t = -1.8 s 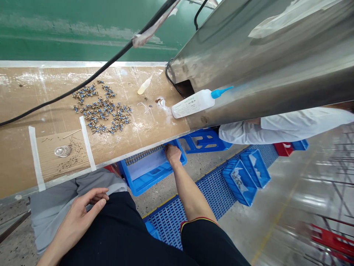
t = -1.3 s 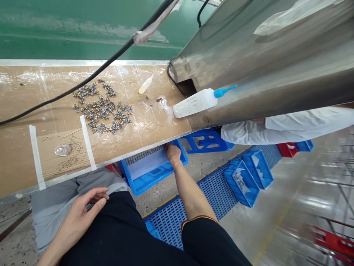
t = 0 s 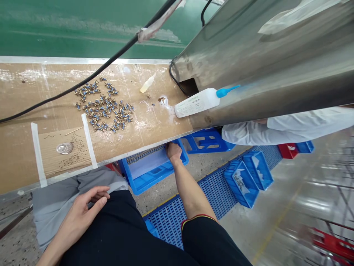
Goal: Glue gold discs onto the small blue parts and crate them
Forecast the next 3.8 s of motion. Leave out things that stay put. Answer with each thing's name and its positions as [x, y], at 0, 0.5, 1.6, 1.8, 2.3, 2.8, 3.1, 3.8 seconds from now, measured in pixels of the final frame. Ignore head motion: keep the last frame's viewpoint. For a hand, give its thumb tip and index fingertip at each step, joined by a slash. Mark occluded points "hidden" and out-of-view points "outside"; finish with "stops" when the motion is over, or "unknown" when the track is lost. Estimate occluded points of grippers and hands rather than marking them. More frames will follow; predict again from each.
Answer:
left hand: [105, 196]/[109, 190] [104, 195]/[108, 190] [102, 198]/[107, 191] [101, 199]/[106, 192] [101, 200]/[105, 192] [101, 201]/[106, 194] [100, 200]/[105, 194] [76, 200]/[85, 192]
right hand: [165, 148]/[169, 146] [166, 149]/[170, 148] [162, 153]/[165, 150] [160, 153]/[163, 149] [158, 154]/[160, 151] [157, 154]/[158, 150] [155, 159]/[159, 164] [114, 131]/[110, 129]

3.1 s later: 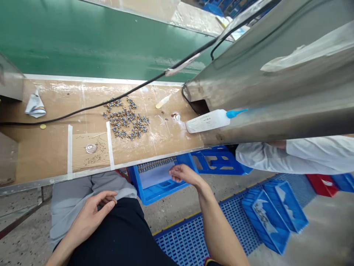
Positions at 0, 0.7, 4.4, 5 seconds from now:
gold disc: hidden hidden [30, 236] [81, 185]
left hand: [114, 199]/[118, 195] [93, 196]/[99, 191] [34, 228]/[41, 225] [84, 186]/[88, 178]
right hand: [166, 170]/[169, 176] [132, 137]/[128, 136] [121, 154]/[122, 155] [122, 152]/[121, 151]

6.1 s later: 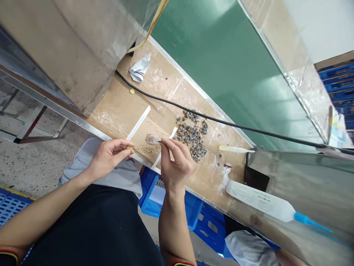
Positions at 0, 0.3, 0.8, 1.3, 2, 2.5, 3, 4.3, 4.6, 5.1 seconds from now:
small blue and gold part: [160, 141] [160, 141] [158, 142] [164, 142] [167, 144] [151, 159] [146, 162] [142, 162] [143, 161] [145, 166]
gold disc: [130, 149] [130, 149] [130, 148] [130, 148] [132, 149] [138, 157] [140, 160] hidden hidden hidden
left hand: [133, 151]/[135, 147] [133, 151]/[135, 147] [133, 150]/[135, 147] [132, 152]/[135, 146] [135, 153]/[138, 146] [143, 161]/[142, 155] [145, 163]/[141, 161] [142, 161]/[141, 163] [142, 162]/[144, 161] [141, 165]/[148, 162]
right hand: [165, 144]/[161, 139] [165, 144]/[160, 139] [165, 144]/[160, 141] [168, 144]/[165, 141] [171, 146]/[170, 143] [154, 161]/[155, 158] [149, 165]/[150, 163] [145, 167]/[145, 165] [145, 168]/[147, 166] [144, 173]/[149, 173]

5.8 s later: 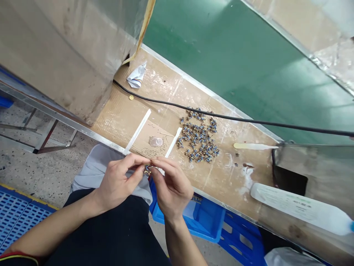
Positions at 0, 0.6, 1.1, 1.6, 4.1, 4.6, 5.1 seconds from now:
small blue and gold part: [147, 170] [157, 173] hidden hidden hidden hidden hidden
gold disc: [147, 173] [156, 175] hidden hidden hidden hidden hidden
small blue and gold part: hidden hidden hidden hidden hidden [187, 154] [179, 153]
left hand: [144, 166]/[150, 164] [149, 168]/[150, 162] [178, 195]/[171, 179] [175, 193]/[167, 175] unknown
right hand: [154, 169]/[154, 164] [168, 172]/[165, 173] [190, 198]/[189, 192] [161, 183]/[162, 181] unknown

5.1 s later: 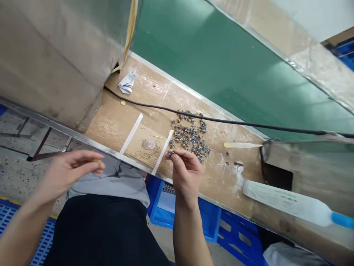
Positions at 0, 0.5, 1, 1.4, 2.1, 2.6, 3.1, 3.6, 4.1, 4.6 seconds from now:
small blue and gold part: [169, 155] [153, 147] [152, 147] [152, 148] [154, 146] [156, 147] [145, 161] [141, 163] [141, 166] [140, 168]
gold disc: hidden [127, 154] [128, 153] [128, 153] [128, 153] [132, 156] [137, 160] [137, 163] [137, 165] [138, 168]
left hand: [103, 164]/[106, 159] [132, 158]/[131, 151] [132, 156]/[132, 152] [129, 157]/[131, 159] [132, 156]/[133, 150] [136, 160]/[135, 153] [141, 164]/[139, 159] [141, 165]/[141, 163] [141, 168]/[141, 164] [139, 167]/[140, 167]
right hand: [172, 154]/[173, 151] [158, 149]/[154, 146] [157, 149]/[154, 146] [157, 149]/[154, 147] [160, 148]/[156, 146] [161, 148]/[159, 146] [150, 165]/[150, 163] [145, 167]/[144, 165] [145, 169]/[143, 167] [144, 172]/[142, 171]

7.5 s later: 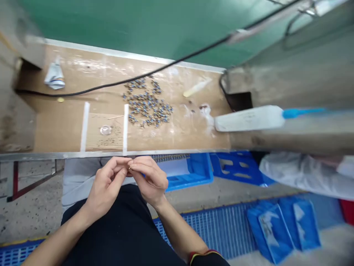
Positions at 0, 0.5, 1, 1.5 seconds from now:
left hand: [130, 168]/[132, 160] [134, 172]/[130, 157] [137, 172]/[132, 157] [130, 171]/[129, 159]
right hand: [133, 169]/[133, 168] [155, 166]/[154, 162] [149, 160]/[150, 161] [153, 162]/[154, 165]

